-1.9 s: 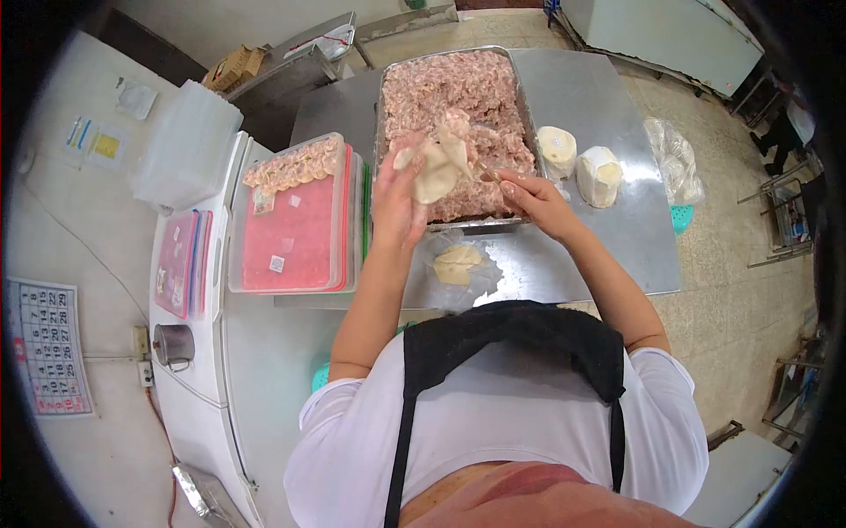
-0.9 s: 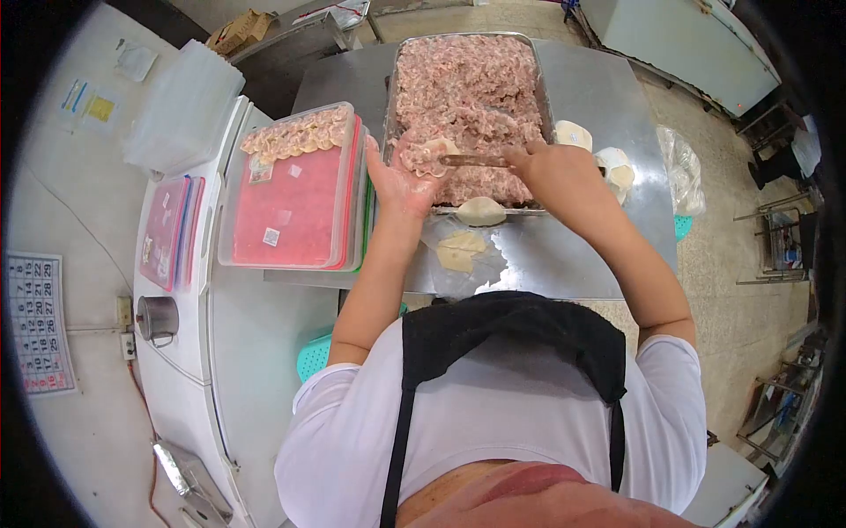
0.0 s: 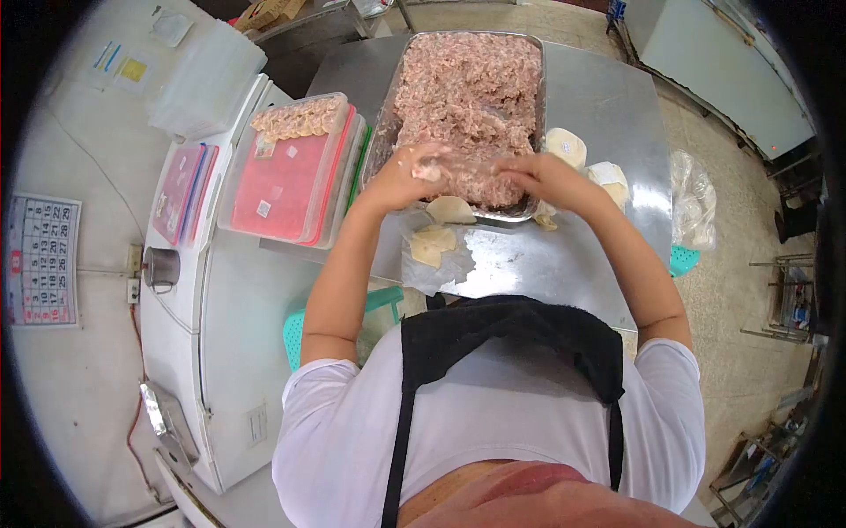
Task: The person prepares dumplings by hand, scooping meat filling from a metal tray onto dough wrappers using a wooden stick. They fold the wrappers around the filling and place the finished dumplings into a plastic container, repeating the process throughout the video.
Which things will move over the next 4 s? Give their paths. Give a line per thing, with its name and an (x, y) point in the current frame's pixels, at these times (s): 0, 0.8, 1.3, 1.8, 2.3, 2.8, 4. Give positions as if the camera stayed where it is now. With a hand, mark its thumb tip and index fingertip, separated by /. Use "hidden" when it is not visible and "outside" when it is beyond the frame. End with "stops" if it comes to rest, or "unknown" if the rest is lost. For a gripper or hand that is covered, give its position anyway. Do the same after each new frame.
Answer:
wooden stick: (476, 168) (461, 166) (505, 167) (499, 138) (436, 159) (378, 164) (486, 165)
dumpling wrapper: (427, 169) (424, 168) (359, 152) (403, 153) (404, 157) (321, 167) (269, 130)
left hand: (453, 185)/(454, 147) (449, 187)/(450, 158) (346, 122)/(386, 126) (420, 158)/(432, 141) (429, 168)/(424, 139) (339, 183)/(332, 155) (264, 129)/(261, 106)
right hand: (508, 178)/(498, 169) (506, 186)/(497, 173) (522, 188)/(522, 175) (529, 159)/(527, 145) (484, 173)/(480, 158) (414, 178)/(410, 158) (511, 174)/(532, 184)

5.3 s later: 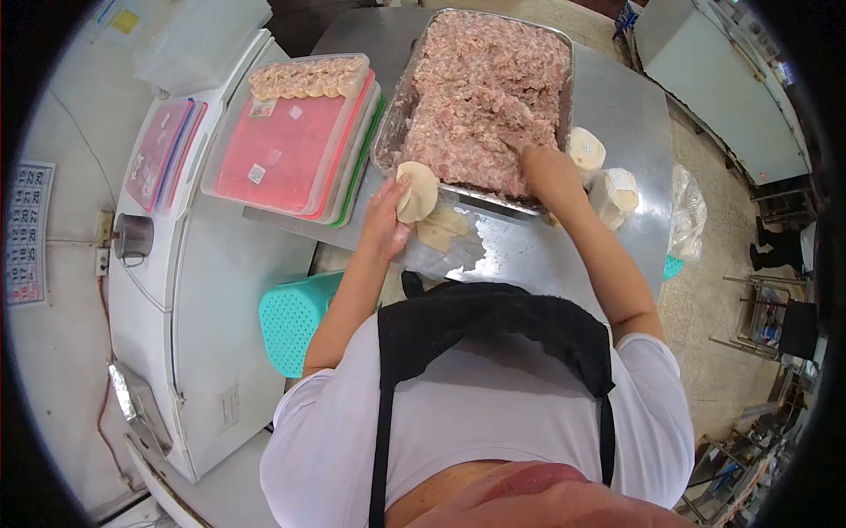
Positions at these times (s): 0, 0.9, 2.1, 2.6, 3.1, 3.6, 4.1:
wooden stick: (513, 147) (479, 138) (489, 123) (475, 157) (500, 122) (508, 134) (483, 149)
dumpling wrapper: (415, 191) (396, 163) (423, 128) (429, 151) (428, 124) (409, 125) (421, 146)
left hand: (396, 174)/(413, 168) (377, 152)/(386, 142) (406, 117)/(416, 108) (414, 139)/(426, 133) (406, 115)/(419, 104) (371, 103)/(399, 97) (393, 120)/(415, 112)
right hand: (532, 157)/(536, 160) (499, 144)/(510, 145) (502, 131)/(511, 141) (487, 162)/(497, 166) (508, 139)/(509, 141) (529, 142)/(541, 149) (503, 158)/(509, 172)

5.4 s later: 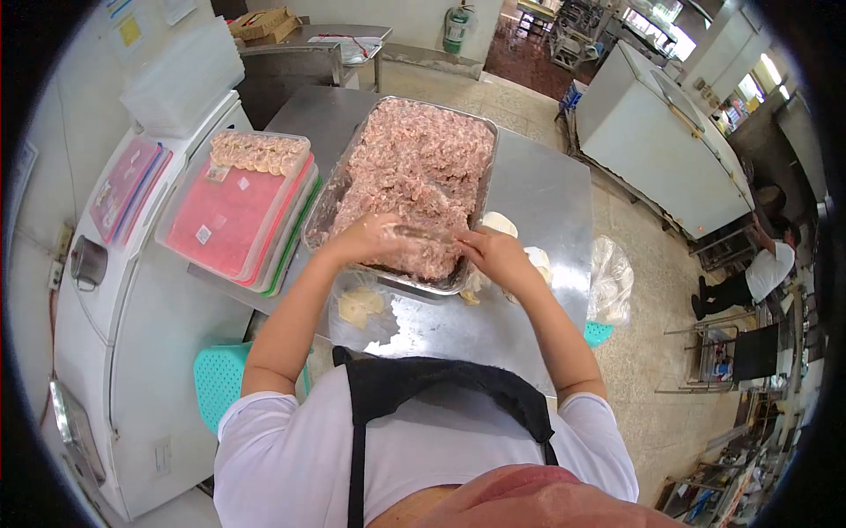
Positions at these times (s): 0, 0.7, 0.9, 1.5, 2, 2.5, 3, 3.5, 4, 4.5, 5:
wooden stick: (428, 235) (397, 245) (347, 234) (325, 231) (387, 271) (414, 252) (426, 203) (441, 209) (403, 259) (395, 244) (395, 264)
dumpling wrapper: (389, 234) (373, 238) (326, 223) (200, 186) (208, 149) (206, 153) stops
dumpling wrapper: (360, 305) (360, 305) (360, 305) (360, 305) (360, 305) (360, 305) (360, 305) (368, 296) (367, 287) (349, 277) (369, 279)
left hand: (406, 252)/(404, 229) (388, 261)/(396, 231) (342, 238)/(337, 208) (207, 199)/(206, 177) (209, 148)/(209, 125) (209, 155)/(209, 138) (345, 285)/(348, 272) (363, 296)/(361, 289) (353, 283)/(355, 276) (336, 275)/(344, 265) (353, 273)/(359, 272)
right hand: (456, 250)/(451, 238) (435, 262)/(430, 248) (387, 244)/(390, 230) (338, 258)/(344, 246) (388, 298)/(389, 289) (440, 270)/(446, 266) (453, 214)/(457, 215) (460, 218)/(467, 219) (410, 256)/(421, 264) (412, 248)/(422, 250) (399, 263)/(413, 268)

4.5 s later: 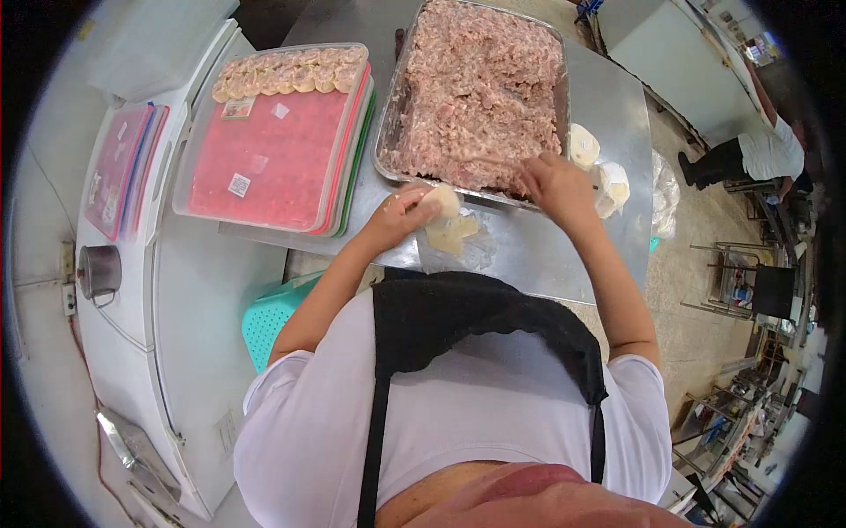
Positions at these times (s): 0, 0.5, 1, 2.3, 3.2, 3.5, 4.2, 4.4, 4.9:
wooden stick: (502, 162) (497, 183) (523, 140) (533, 146) (507, 124) (567, 140) (542, 155) (577, 142) (560, 135)
dumpling wrapper: (440, 201) (462, 201) (439, 143) (464, 169) (458, 112) (502, 121) (478, 135) (514, 145) (485, 118)
left hand: (435, 202)/(438, 189) (454, 198)/(455, 194) (414, 120)/(445, 114) (457, 146)/(474, 141) (429, 70)/(464, 76) (530, 129)/(526, 71) (515, 158)/(488, 126) (552, 167)/(549, 110) (517, 162)/(501, 116)
right hand: (525, 167)/(534, 169) (504, 183)/(514, 186) (538, 146)/(540, 172) (541, 156)/(535, 156) (554, 144)/(548, 127) (596, 158)/(586, 162) (574, 165)/(567, 155) (607, 165)/(597, 149) (603, 167)/(596, 147)

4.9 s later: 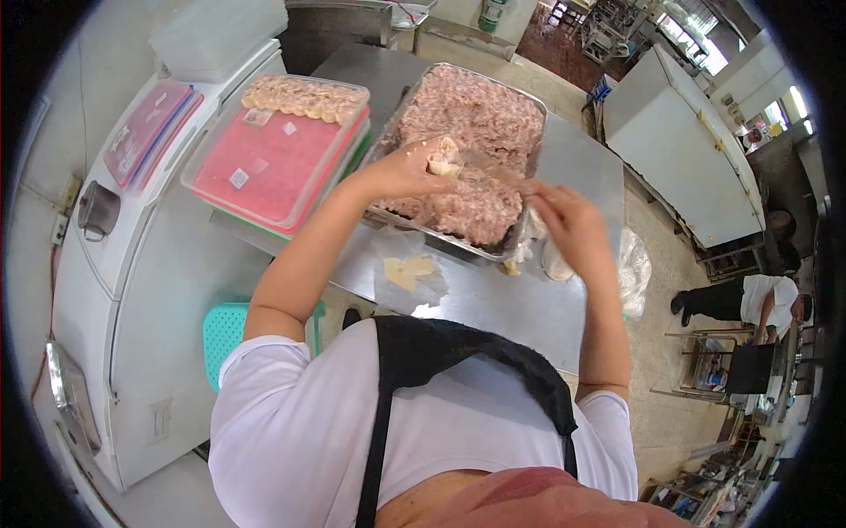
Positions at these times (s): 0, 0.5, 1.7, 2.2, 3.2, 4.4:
wooden stick: (500, 173) (339, 148) (431, 201) (444, 225) (448, 236) (449, 252)
dumpling wrapper: (443, 158) (326, 154) (289, 115) (261, 107) (239, 136) (243, 108)
left hand: (457, 192)/(455, 156) (331, 178)/(327, 153) (280, 127)/(289, 96) (246, 102)/(268, 82) (237, 146)/(252, 120) (270, 154)/(275, 136)
right hand: (536, 203)/(533, 186) (376, 174)/(377, 148) (429, 229)/(429, 229) (438, 254)/(440, 243) (445, 266)/(446, 255) (437, 282)/(448, 268)

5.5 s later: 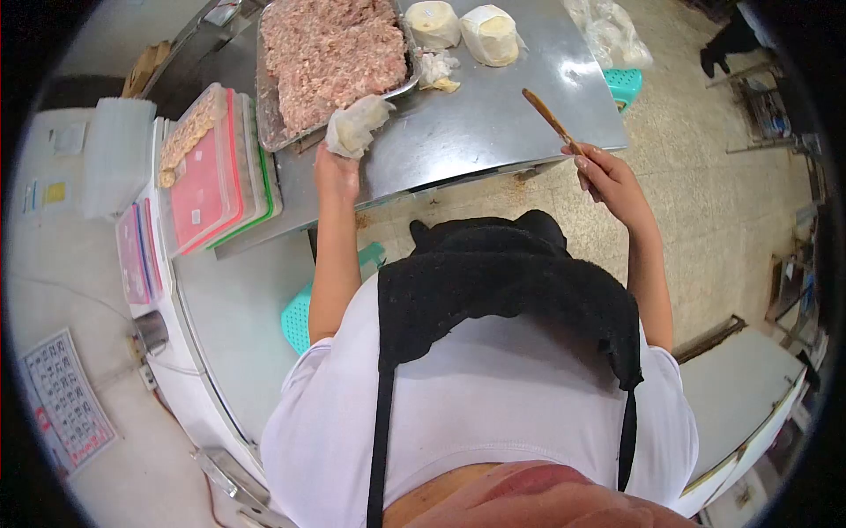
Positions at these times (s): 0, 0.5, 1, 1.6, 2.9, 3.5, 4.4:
wooden stick: (551, 121) (415, 99) (350, 108) (330, 121) (335, 155) (365, 125) (329, 128)
clear plastic sheet: (357, 127) (366, 134) (360, 145) (328, 151) (330, 162) (363, 151) (348, 154)
torn dumpling wrapper: (354, 129) (366, 139) (357, 152) (334, 140) (339, 170) (359, 148) (300, 131)
left hand: (332, 128)/(337, 121) (345, 137)/(346, 132) (354, 155)/(350, 142) (317, 138)/(323, 132) (324, 186)/(320, 175) (355, 154)/(349, 139) (290, 126)/(301, 118)
right hand: (579, 156)/(564, 148) (434, 127)/(434, 127) (370, 142)/(362, 137) (343, 140)/(347, 124) (360, 158)/(359, 150) (386, 140)/(385, 138) (364, 135)/(365, 132)

